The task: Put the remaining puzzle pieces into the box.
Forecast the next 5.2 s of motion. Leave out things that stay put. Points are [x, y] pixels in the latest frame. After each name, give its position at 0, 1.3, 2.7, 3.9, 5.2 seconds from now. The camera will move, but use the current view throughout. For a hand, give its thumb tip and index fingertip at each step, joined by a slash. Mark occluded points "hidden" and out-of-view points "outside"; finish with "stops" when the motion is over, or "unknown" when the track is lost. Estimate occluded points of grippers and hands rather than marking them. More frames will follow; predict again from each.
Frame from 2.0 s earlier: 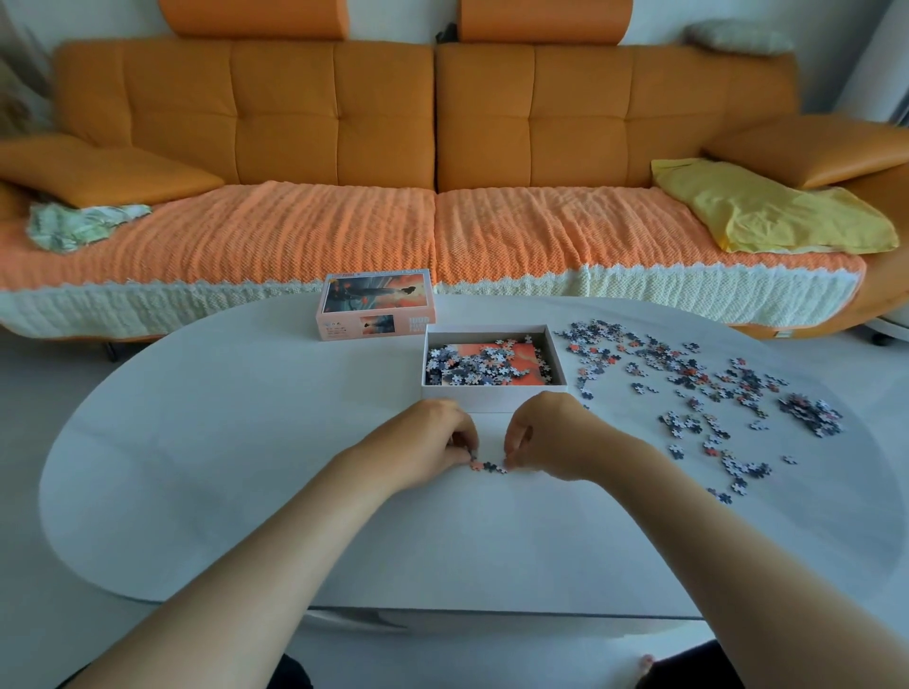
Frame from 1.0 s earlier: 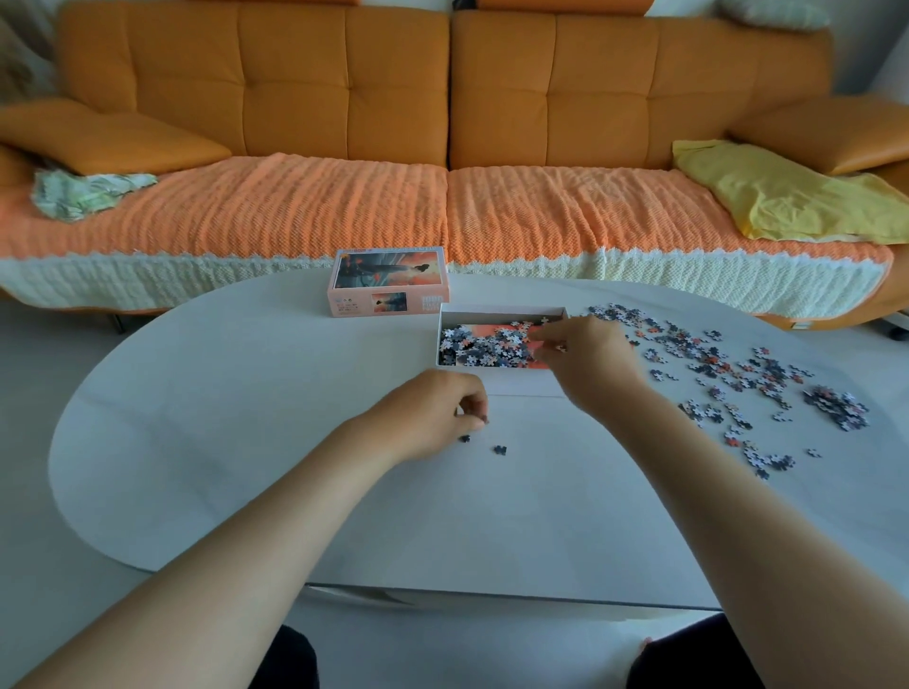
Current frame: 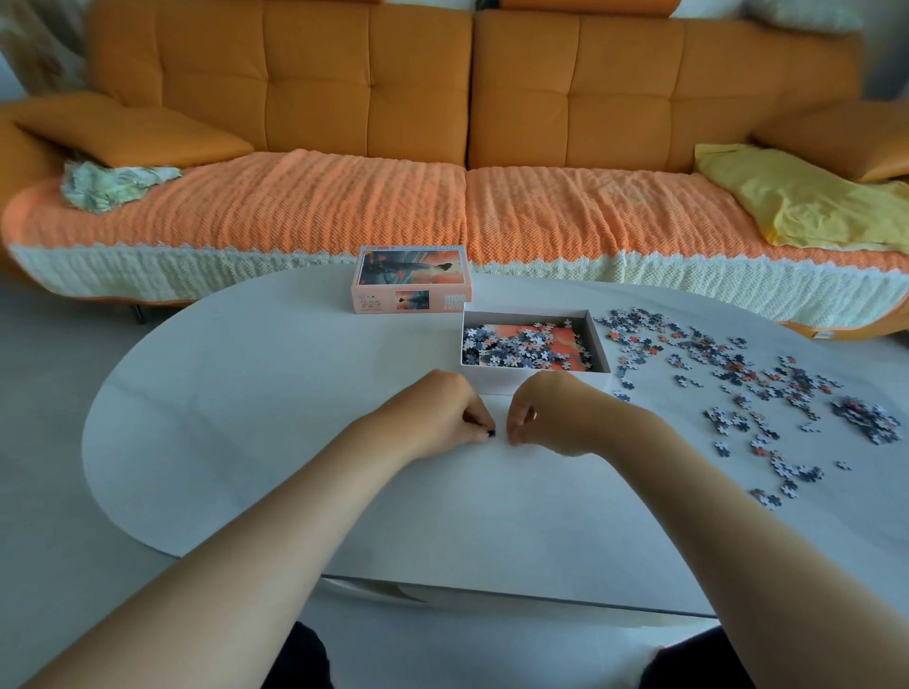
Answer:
large bunch of puzzle pieces: [781, 428] [781, 428] [752, 430] [775, 419] [684, 438]
left hand: [483, 432]/[496, 428] [515, 362]/[515, 358] [768, 503]/[726, 402] [794, 433]/[758, 371] [696, 462]/[667, 378]
right hand: [513, 431]/[507, 438] [550, 334]/[549, 335] [753, 438]/[757, 404] [811, 390]/[792, 367] [684, 388]/[678, 359]

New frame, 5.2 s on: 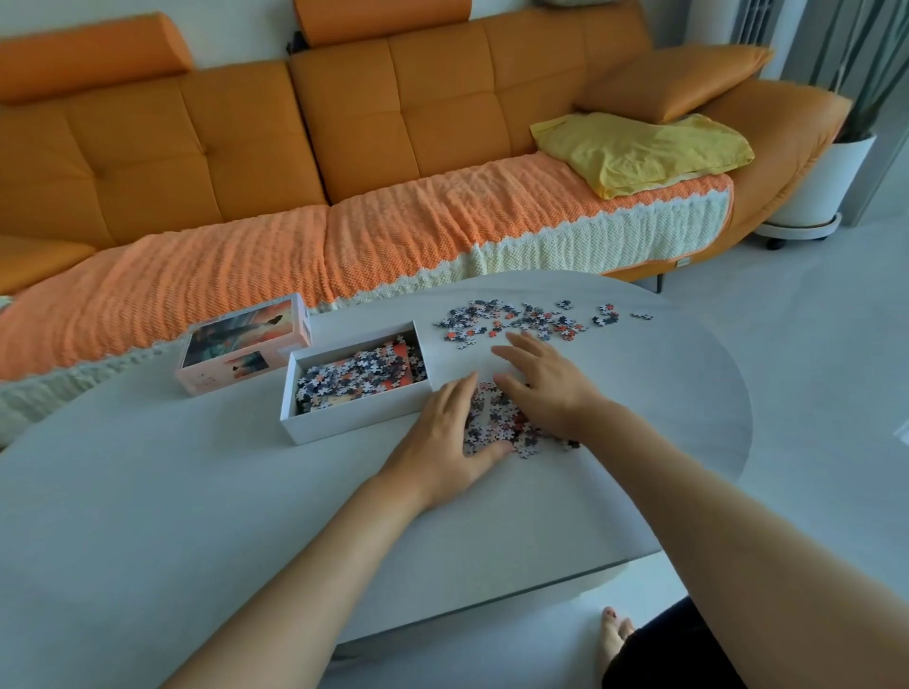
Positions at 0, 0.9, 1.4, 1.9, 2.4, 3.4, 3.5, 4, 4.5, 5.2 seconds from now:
large bunch of puzzle pieces: [500, 420] [401, 479] [350, 486] [372, 477] [359, 491] [362, 491] [362, 491] [366, 479] [373, 479] [397, 485]
left hand: [512, 441]/[478, 368] [427, 489]/[417, 426] [345, 480]/[338, 420] [389, 487]/[383, 419] [359, 460]/[366, 431] [330, 416]/[333, 402] [347, 463]/[349, 425] [344, 493]/[346, 436] [339, 477]/[342, 454] [329, 387]/[331, 365]
right hand: [496, 372]/[495, 344] [422, 448]/[415, 428] [380, 433]/[361, 416] [381, 485]/[374, 434] [364, 462]/[367, 442] [352, 428]/[340, 420] [351, 484]/[344, 433] [359, 487]/[364, 424] [359, 464]/[348, 452] [370, 361]/[359, 353]

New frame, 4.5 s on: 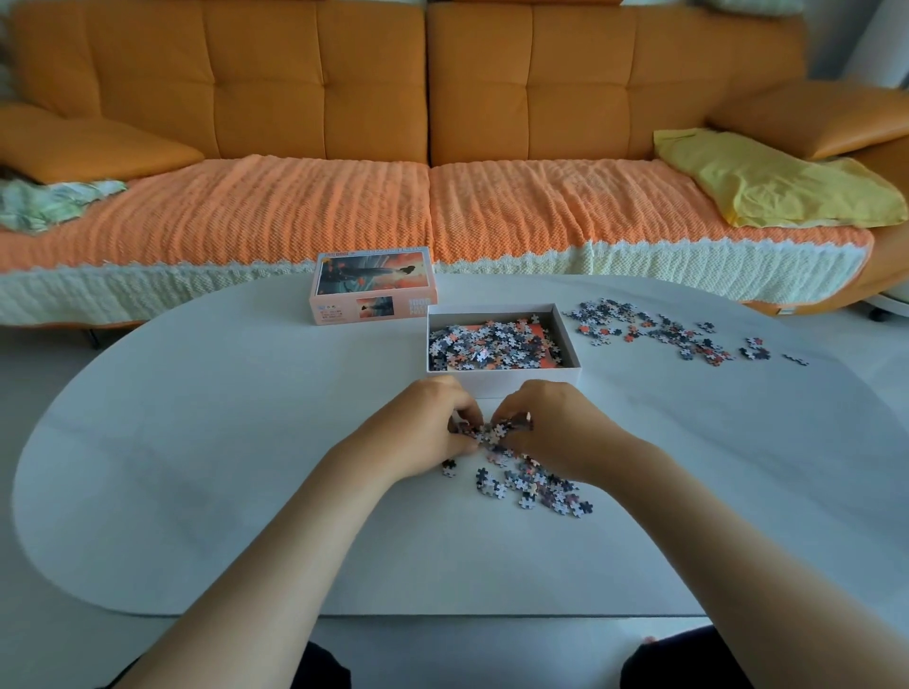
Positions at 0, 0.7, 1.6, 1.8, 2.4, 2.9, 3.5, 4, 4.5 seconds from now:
large bunch of puzzle pieces: [504, 455] [519, 466] [519, 466] [521, 466] [532, 464] [498, 447] [496, 445] [492, 439] [493, 447]
left hand: [480, 444]/[483, 422] [480, 352]/[482, 329] [494, 414]/[496, 393] [520, 492]/[501, 414] [556, 495]/[539, 422] [487, 485]/[478, 404] [488, 455]/[485, 431] [478, 413]/[474, 402] [474, 349]/[482, 342]
right hand: [502, 437]/[489, 421] [530, 336]/[518, 325] [551, 406]/[518, 406] [563, 434]/[520, 423] [556, 491]/[545, 449] [527, 469]/[529, 400] [508, 441]/[499, 429] [522, 414]/[519, 407] [525, 350]/[516, 332]

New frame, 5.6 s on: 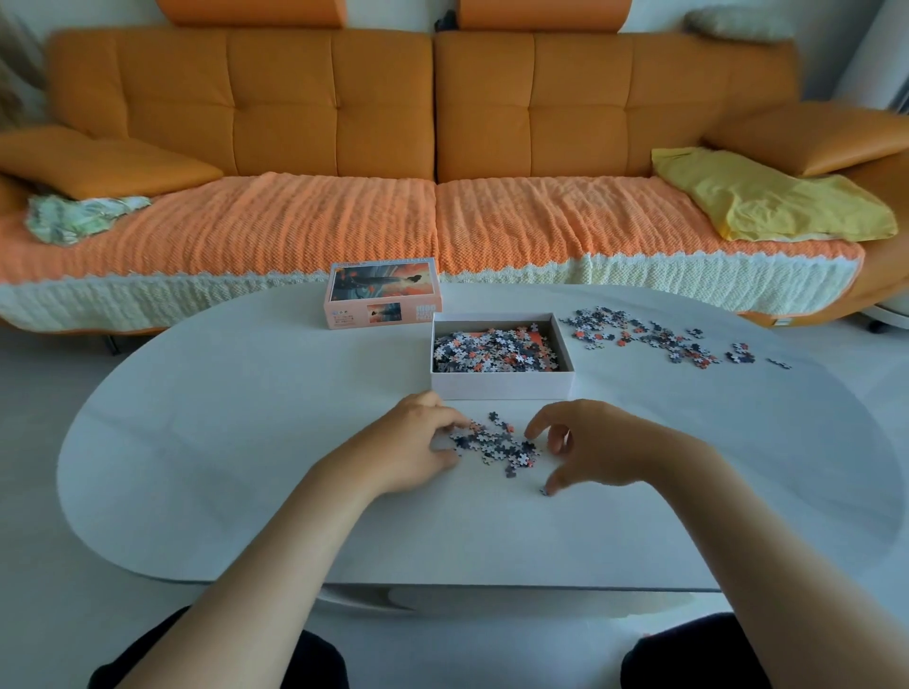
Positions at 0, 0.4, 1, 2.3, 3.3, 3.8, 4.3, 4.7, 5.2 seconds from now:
large bunch of puzzle pieces: [494, 445] [490, 433] [487, 432] [484, 433] [492, 440] [487, 435] [483, 431] [483, 437] [481, 343]
left hand: [460, 451]/[476, 417] [487, 452]/[484, 405] [490, 449]/[491, 402] [472, 349]/[474, 331] [466, 430]/[474, 417] [478, 431]/[481, 413] [492, 439]/[492, 422] [484, 445]/[480, 430] [481, 354]/[476, 341]
right hand: [544, 492]/[524, 439] [502, 457]/[502, 397] [489, 456]/[493, 410] [516, 339]/[506, 336] [502, 420]/[475, 403] [494, 443]/[495, 425] [491, 444]/[487, 433] [490, 445]/[492, 437] [489, 353]/[487, 344]

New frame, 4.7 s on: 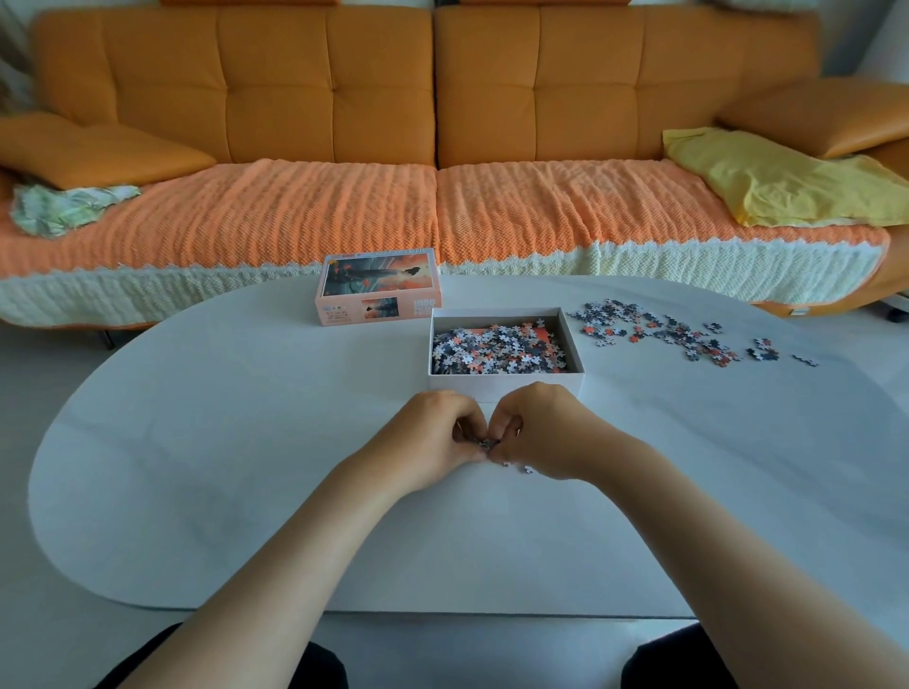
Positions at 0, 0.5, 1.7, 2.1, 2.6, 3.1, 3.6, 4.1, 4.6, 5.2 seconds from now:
large bunch of puzzle pieces: [486, 445] [483, 343] [483, 441] [482, 442] [473, 442] [473, 447] hidden hidden hidden hidden
left hand: [487, 454]/[482, 438] [483, 355]/[478, 341] [479, 444]/[471, 439] [477, 443]/[489, 436] [464, 446]/[459, 440] [470, 446]/[471, 445] [479, 355]/[481, 355] [483, 386]/[484, 342] [517, 371]/[513, 326] [669, 351]/[631, 310]
right hand: [493, 454]/[496, 445] [492, 353]/[489, 344] [510, 454]/[512, 447] [515, 457]/[504, 448] [486, 430]/[470, 420] [503, 358]/[498, 354] [502, 372]/[475, 356] [498, 369]/[497, 334] [544, 353]/[539, 321] [728, 352]/[731, 331]

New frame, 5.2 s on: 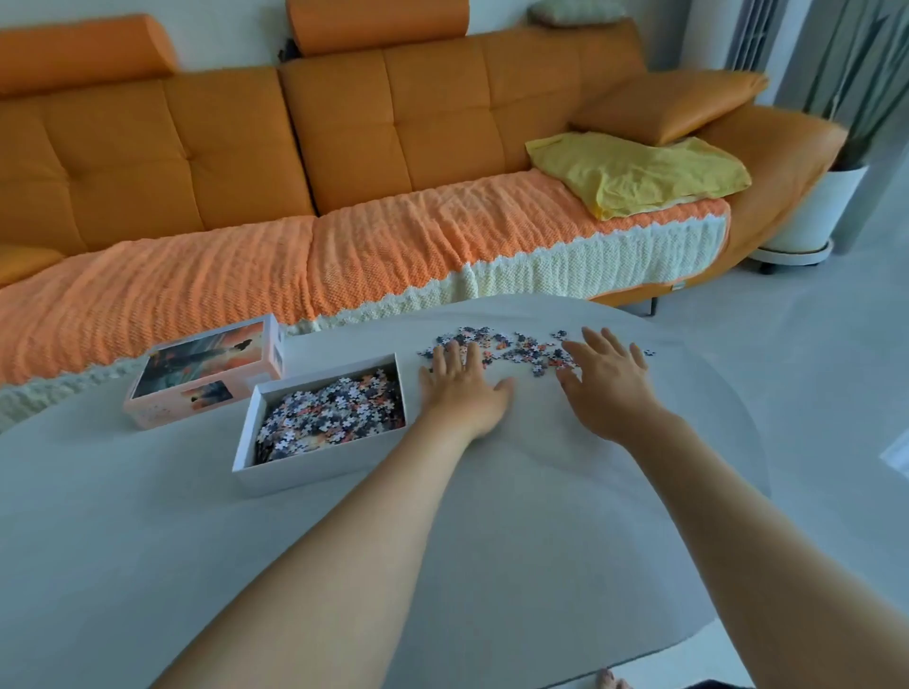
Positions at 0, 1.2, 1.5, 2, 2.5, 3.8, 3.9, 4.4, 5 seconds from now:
medium bunch of puzzle pieces: [511, 348] [531, 372] [523, 425] [426, 519] [311, 554] [307, 547] [310, 541] [310, 543] [297, 539]
left hand: [509, 374]/[472, 337] [526, 360]/[523, 333] [512, 408]/[511, 376] [417, 512]/[419, 460] [296, 532]/[307, 481] [289, 593]/[296, 488] [294, 573]/[302, 488] [293, 542]/[300, 496] [282, 480]/[274, 472]
right hand: [560, 364]/[565, 340] [534, 380]/[529, 336] [527, 433]/[520, 382] [425, 532]/[424, 463] [316, 544]/[309, 488] [378, 556]/[365, 518] [362, 551]/[355, 516] [317, 539]/[322, 506] [309, 448]/[302, 439]

